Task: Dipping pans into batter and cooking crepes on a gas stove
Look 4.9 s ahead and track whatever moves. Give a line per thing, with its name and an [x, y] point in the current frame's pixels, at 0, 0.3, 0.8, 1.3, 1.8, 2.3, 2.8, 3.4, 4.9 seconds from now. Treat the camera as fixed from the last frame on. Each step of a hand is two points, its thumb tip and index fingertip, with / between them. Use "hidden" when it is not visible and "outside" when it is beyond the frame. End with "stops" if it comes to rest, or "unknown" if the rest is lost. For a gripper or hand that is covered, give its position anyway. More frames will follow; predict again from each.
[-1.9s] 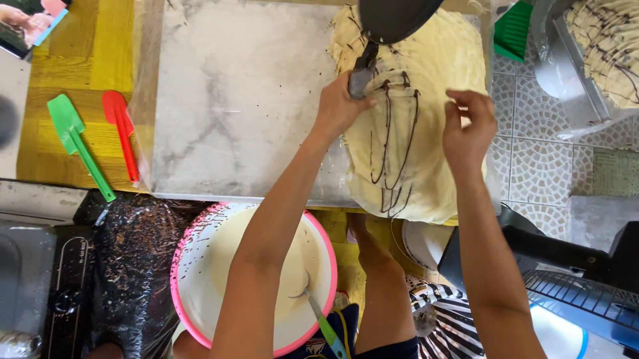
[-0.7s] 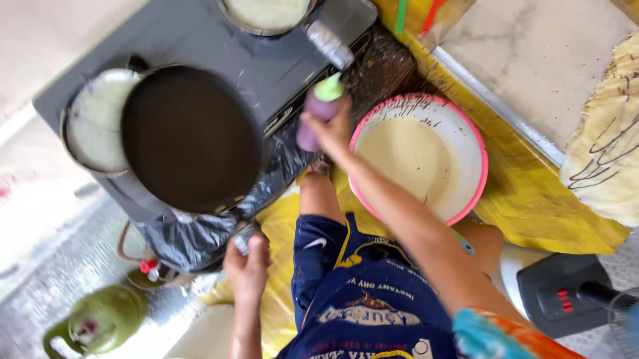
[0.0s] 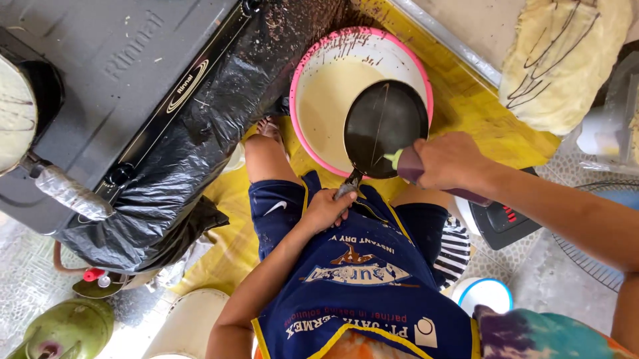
black frying pan with wrapped handle: [385, 130] [380, 123] outside [314, 105] [343, 99] [351, 88] [340, 80] [384, 113] [373, 92]
purple squeeze bottle with green cap: [431, 173] [448, 166] [238, 75] [224, 78] stops
metal ladle with green handle: [401, 168] [401, 168] [401, 168] [384, 164] [432, 140] [416, 116] [423, 90] [423, 111] [419, 144]
left hand: [355, 194]/[348, 208] [346, 191]/[343, 204] [198, 228]/[195, 224] [295, 191]/[286, 199] [303, 158]/[283, 166] [324, 144]/[316, 160] [323, 157]/[327, 171] [354, 150]/[348, 167] [324, 155]/[302, 154]
right hand: [423, 174]/[427, 144] [430, 166]/[440, 141] [227, 98]/[242, 50] [400, 173]/[401, 168] [470, 162]/[468, 155] [456, 161]/[458, 134] [467, 143]/[470, 116] [454, 159]/[457, 138] [438, 176]/[442, 168]

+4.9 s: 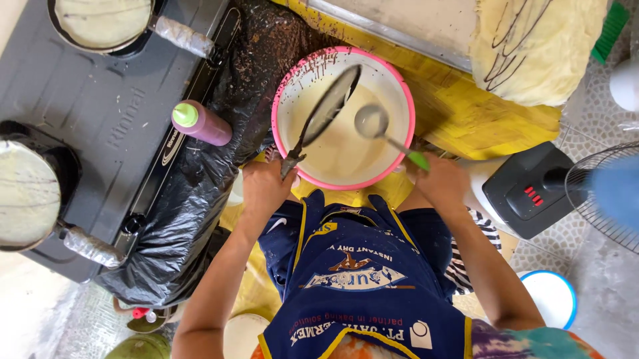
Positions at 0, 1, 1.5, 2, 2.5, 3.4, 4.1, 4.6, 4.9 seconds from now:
black frying pan with wrapped handle: [330, 106] [302, 118] [225, 8] outside [87, 27] stops
black frying pan with wrapped handle: [102, 15] [102, 15] outside [360, 7] outside [195, 73] [224, 152] [350, 137] [340, 136]
purple squeeze bottle with green cap: [203, 124] [203, 124] [203, 124] [203, 124] [203, 124] hidden [312, 139] [402, 174] [411, 159]
metal ladle with green handle: [393, 143] [387, 169] stops
crepe with chocolate stripes: [102, 15] [102, 15] outside [361, 11] [430, 18] [529, 29] stops
left hand: [298, 173]/[277, 176] [306, 171]/[293, 176] [275, 118]/[282, 131] [172, 36]/[189, 49] [309, 121]/[344, 135] [280, 188]/[271, 171] [260, 227]/[258, 238] [338, 205]/[331, 215] [329, 207]/[323, 218]
right hand: [420, 170]/[425, 161] [257, 81]/[262, 58] [181, 0]/[179, 18] [425, 106]/[417, 112] [523, 112]/[552, 85] [286, 156]/[295, 182] [283, 155]/[300, 107] [383, 179]/[390, 150] [383, 164]/[405, 134]

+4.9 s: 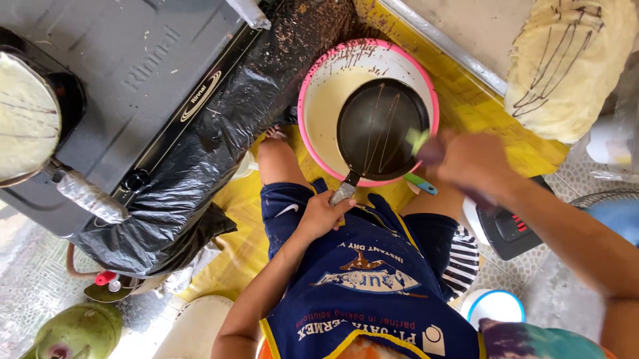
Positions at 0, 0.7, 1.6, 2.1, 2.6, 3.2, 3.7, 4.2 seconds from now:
black frying pan with wrapped handle: [382, 130] [103, 134] [354, 105] [350, 98] [338, 93] [384, 112] [395, 118] [402, 116]
purple squeeze bottle with green cap: [451, 168] [232, 72] [237, 78] stops
metal ladle with green handle: [417, 182] [417, 182] [431, 150] [409, 123] [414, 88] [419, 112] [456, 108] [441, 110]
left hand: [352, 199]/[342, 209] [226, 229]/[218, 234] [313, 163]/[293, 160] [320, 152]/[311, 168] [318, 166]/[322, 179] [350, 147]/[344, 166] [353, 178]/[346, 188] [355, 183]/[349, 187]
right hand: [426, 167]/[449, 142] [231, 102]/[255, 49] [477, 174]/[470, 161] [461, 164]/[453, 142] [468, 136]/[457, 114] [457, 165]/[458, 138] [479, 167]/[488, 140] [466, 162]/[474, 140]

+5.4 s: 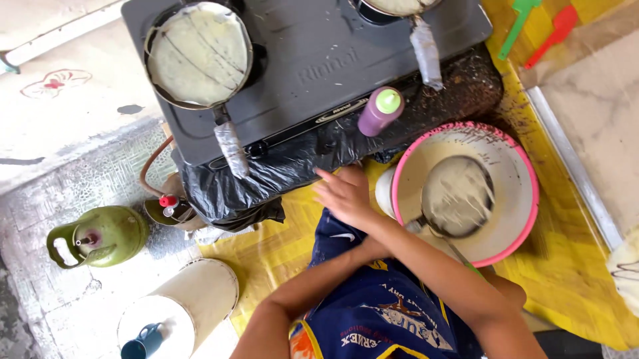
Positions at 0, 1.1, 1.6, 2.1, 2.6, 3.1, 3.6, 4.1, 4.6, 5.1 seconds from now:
black frying pan with wrapped handle: [457, 196] [202, 51] [202, 62] stops
black frying pan with wrapped handle: [198, 55] [505, 181] outside outside [355, 103] [305, 135] [467, 221] [477, 215] [183, 112] [426, 181]
purple squeeze bottle with green cap: [380, 112] [380, 112] [380, 112] [380, 112] [391, 117] [403, 123] [514, 247] [550, 276] [370, 112] [368, 114]
crepe with chocolate stripes: [198, 55] [501, 177] [572, 209] [631, 236] outside stops
left hand: [380, 206]/[375, 205] [215, 123]/[229, 132] [268, 179]/[296, 193] [362, 205]/[377, 217] [381, 241]/[376, 222] [313, 234]/[305, 238] [412, 264]/[397, 266] [416, 263]/[404, 265] [280, 227]/[278, 228] [373, 236]/[356, 236]
right hand: [320, 186]/[317, 167] [525, 304]/[495, 263] [628, 333]/outside outside [419, 191]/[406, 206] [383, 129]/[417, 109] [499, 256]/[514, 227] [517, 267]/[546, 255] [355, 129]/[389, 97] [468, 272]/[471, 268]

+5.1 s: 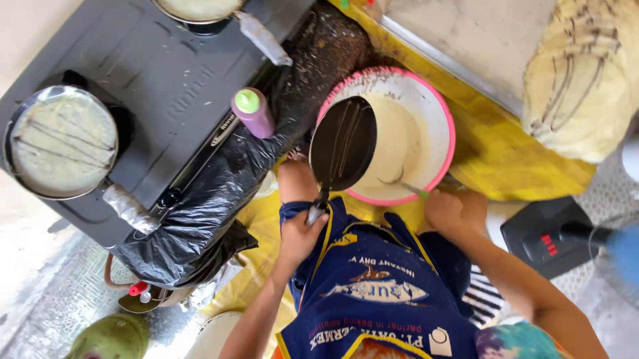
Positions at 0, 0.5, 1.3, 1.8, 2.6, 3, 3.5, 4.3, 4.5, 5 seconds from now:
black frying pan with wrapped handle: [200, 6] [200, 6] [200, 6] [200, 6] [200, 6] [200, 6] [200, 6] [200, 6] [200, 6] outside
black frying pan with wrapped handle: [343, 144] [373, 131] [361, 117] [391, 101] [418, 137] [436, 140] [402, 141] [385, 139] [375, 127] [361, 107]
metal ladle with green handle: [411, 188] [457, 172] [438, 119] [429, 144] [472, 130] [446, 138] [447, 135] [409, 189] [422, 196] [422, 196]
crepe with chocolate stripes: [200, 6] [200, 6] [200, 6] [200, 6] [200, 6] [200, 6] [200, 6] [200, 6] [200, 6] outside
left hand: [323, 216]/[310, 225] [335, 181]/[314, 188] [332, 177]/[337, 194] [368, 174]/[368, 189] [372, 196]/[364, 208] [381, 208]/[376, 220] [363, 196]/[348, 203] [335, 186]/[326, 195] [333, 185]/[326, 191] [347, 174]/[342, 188]
right hand: [432, 199]/[434, 193] [499, 195]/[496, 182] [480, 168]/[479, 145] [482, 190]/[473, 169] [492, 192]/[503, 166] [475, 195]/[484, 169] [475, 184]/[482, 165] [425, 200]/[429, 189] [393, 127]/[395, 112] [241, 21]/[240, 36]

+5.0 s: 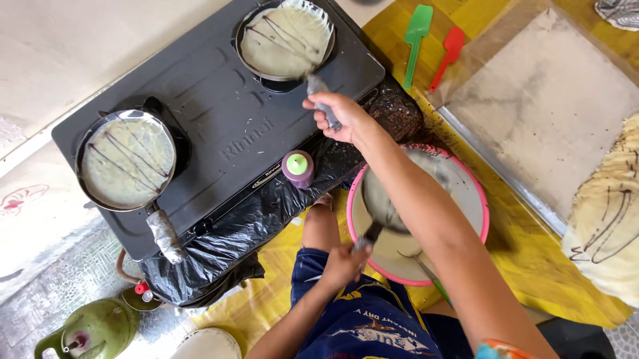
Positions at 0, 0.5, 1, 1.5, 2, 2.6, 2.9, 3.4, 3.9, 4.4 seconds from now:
black frying pan with wrapped handle: [286, 42] [484, 106] outside outside outside [237, 184] [237, 202] [418, 249] [422, 238] [136, 197]
black frying pan with wrapped handle: [399, 191] [283, 46] [287, 59] stops
purple squeeze bottle with green cap: [298, 170] [298, 170] [298, 170] [298, 170] [298, 170] [298, 170] [326, 187] [459, 257] [493, 292] [318, 168]
crepe with chocolate stripes: [286, 42] [481, 105] [635, 245] [635, 241] stops
left hand: [370, 248]/[362, 259] [317, 96]/[326, 109] [356, 162]/[382, 180] [392, 245]/[401, 259] [458, 271]/[455, 254] [270, 291]/[264, 293] [261, 291]/[262, 301] [377, 306]/[366, 312] [376, 299]/[367, 308] [236, 289]/[243, 298]
right hand: [311, 97]/[306, 107] [514, 213]/[509, 233] [570, 327]/[572, 324] [598, 321]/outside [573, 276]/[589, 281] [310, 201]/[341, 158] [306, 195]/[335, 164] [448, 279]/[462, 244] [468, 295]/[495, 269] [306, 186]/[325, 150]

